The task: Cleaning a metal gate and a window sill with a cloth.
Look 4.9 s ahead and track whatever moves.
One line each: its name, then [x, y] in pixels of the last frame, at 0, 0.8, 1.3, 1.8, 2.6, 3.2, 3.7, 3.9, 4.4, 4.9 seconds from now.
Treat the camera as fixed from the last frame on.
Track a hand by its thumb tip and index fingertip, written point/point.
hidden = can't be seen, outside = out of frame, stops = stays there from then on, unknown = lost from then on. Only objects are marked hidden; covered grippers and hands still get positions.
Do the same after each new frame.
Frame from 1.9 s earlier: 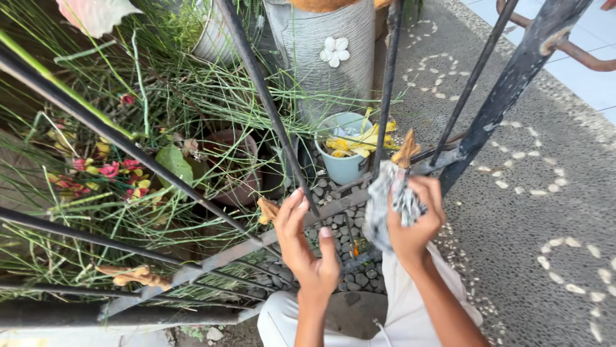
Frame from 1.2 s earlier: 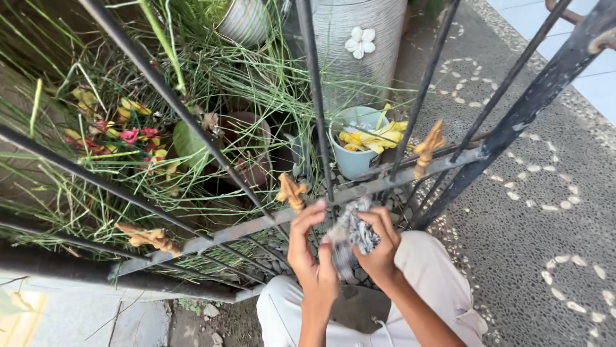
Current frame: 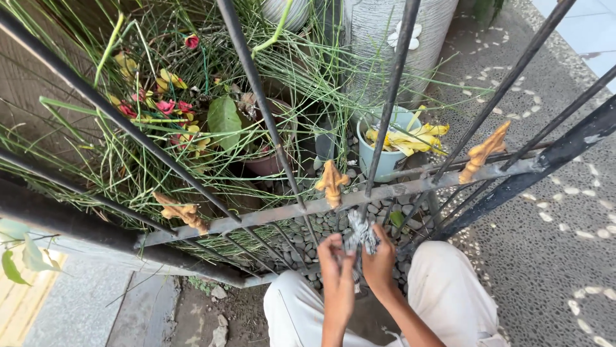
grey and white patterned cloth: [360, 232] [407, 215] [393, 207] [390, 215] [390, 212] [383, 220] [382, 240] [383, 240] [384, 225] [381, 228]
left hand: [349, 254]/[341, 238] [371, 250]/[338, 223] [339, 219]/[348, 222] [339, 214]/[347, 222] [337, 215]/[347, 219] [336, 222]/[342, 228] [337, 233]/[346, 233] [341, 233]/[349, 231] [337, 229]/[345, 230] [333, 220]/[340, 228]
right hand: [367, 240]/[369, 229] [395, 217]/[412, 205] [385, 213]/[396, 206] [389, 216]/[398, 209] [387, 211]/[394, 207] [382, 227]/[389, 214] [377, 248]/[387, 239] [379, 243]/[387, 236] [378, 232]/[389, 223] [377, 236]/[387, 228]

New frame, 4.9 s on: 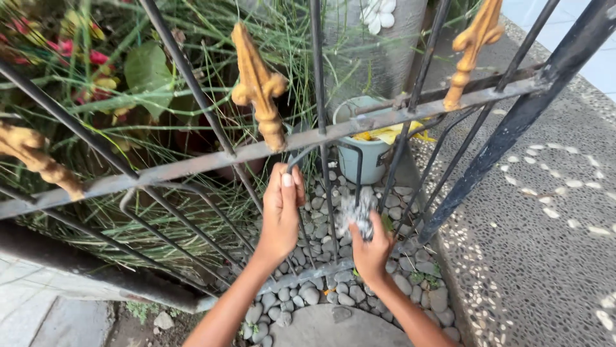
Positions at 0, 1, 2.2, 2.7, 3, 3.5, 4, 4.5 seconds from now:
grey and white patterned cloth: [357, 214] [351, 235] [353, 249] [366, 250] [422, 161] [394, 173] [393, 163] [397, 159]
right hand: [353, 224]/[364, 213] [349, 235]/[358, 221] [350, 248]/[361, 239] [364, 258]/[370, 247] [423, 169]/[427, 160] [389, 170]/[393, 163] [391, 160]/[393, 159] [396, 153]/[396, 160]

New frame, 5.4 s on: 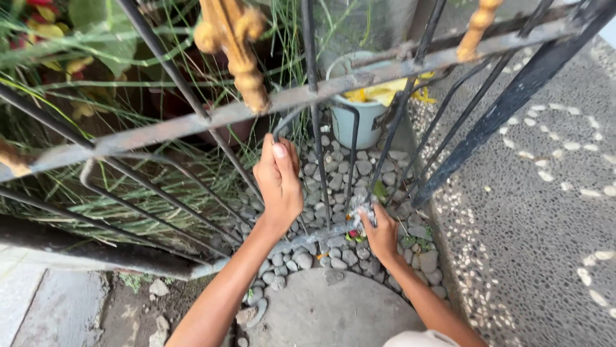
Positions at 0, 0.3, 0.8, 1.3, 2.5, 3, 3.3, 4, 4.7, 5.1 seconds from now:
grey and white patterned cloth: [364, 216] [377, 183] [370, 195] [374, 189] [374, 165] [384, 181] [481, 104] [435, 137] [399, 182] [408, 167]
right hand: [363, 212]/[370, 202] [370, 191]/[378, 187] [367, 201]/[370, 194] [370, 192]/[372, 187] [379, 159]/[383, 154] [387, 177]/[388, 168] [487, 104]/[484, 97] [425, 138]/[427, 134] [394, 185]/[397, 187] [402, 168]/[406, 161]

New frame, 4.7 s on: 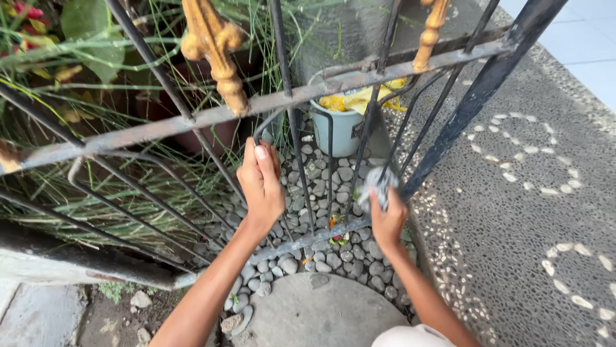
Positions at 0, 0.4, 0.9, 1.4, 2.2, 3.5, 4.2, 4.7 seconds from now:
grey and white patterned cloth: [378, 188] [385, 173] [388, 166] [382, 179] [373, 197] [452, 97] [446, 94] [425, 128]
right hand: [374, 190]/[376, 193] [380, 174]/[383, 168] [385, 165]/[390, 162] [380, 182]/[384, 175] [371, 200]/[374, 196] [446, 96]/[459, 98] [440, 81]/[445, 88] [413, 129]/[421, 138]

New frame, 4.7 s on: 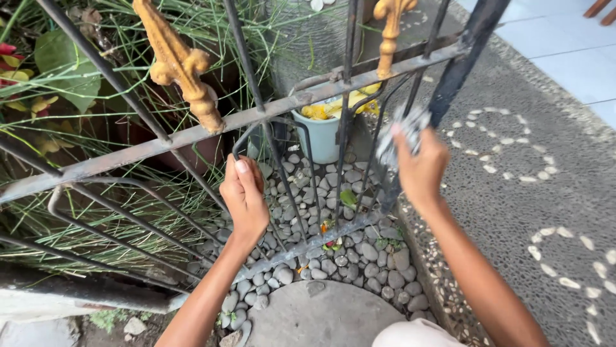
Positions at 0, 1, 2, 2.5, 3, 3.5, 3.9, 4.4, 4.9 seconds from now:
grey and white patterned cloth: [402, 135] [373, 207] [372, 211] [377, 202] [380, 198] [479, 103] [430, 150] [457, 113] [408, 199]
right hand: [391, 137]/[399, 145] [371, 207]/[375, 210] [370, 212]/[374, 212] [373, 201]/[376, 203] [377, 200]/[378, 202] [459, 116]/[485, 97] [410, 149]/[421, 152] [427, 108]/[450, 106] [392, 198]/[404, 204]

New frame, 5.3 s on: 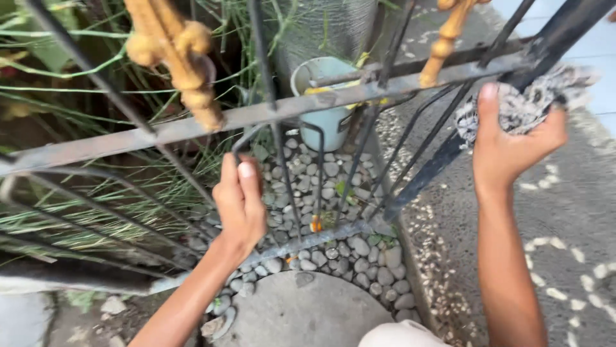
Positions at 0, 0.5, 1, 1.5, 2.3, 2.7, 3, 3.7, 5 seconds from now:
grey and white patterned cloth: [520, 104] [490, 140] [449, 184] [460, 127] [320, 164] [320, 215] [284, 195] [277, 222] [295, 247]
left hand: [246, 163]/[254, 173] [243, 165]/[251, 175] [243, 166]/[250, 176] [249, 167]/[253, 171] [294, 257]/[279, 238] [279, 244]/[260, 221] [278, 261]/[265, 237] [268, 259]/[251, 236] [208, 187]/[227, 191]
right hand: [489, 102]/[513, 98] [462, 128]/[477, 130] [434, 176]/[444, 180] [428, 146]/[436, 132] [296, 171]/[291, 165] [311, 224]/[315, 217] [284, 225]/[290, 202] [274, 228]/[277, 230] [294, 259]/[297, 249]

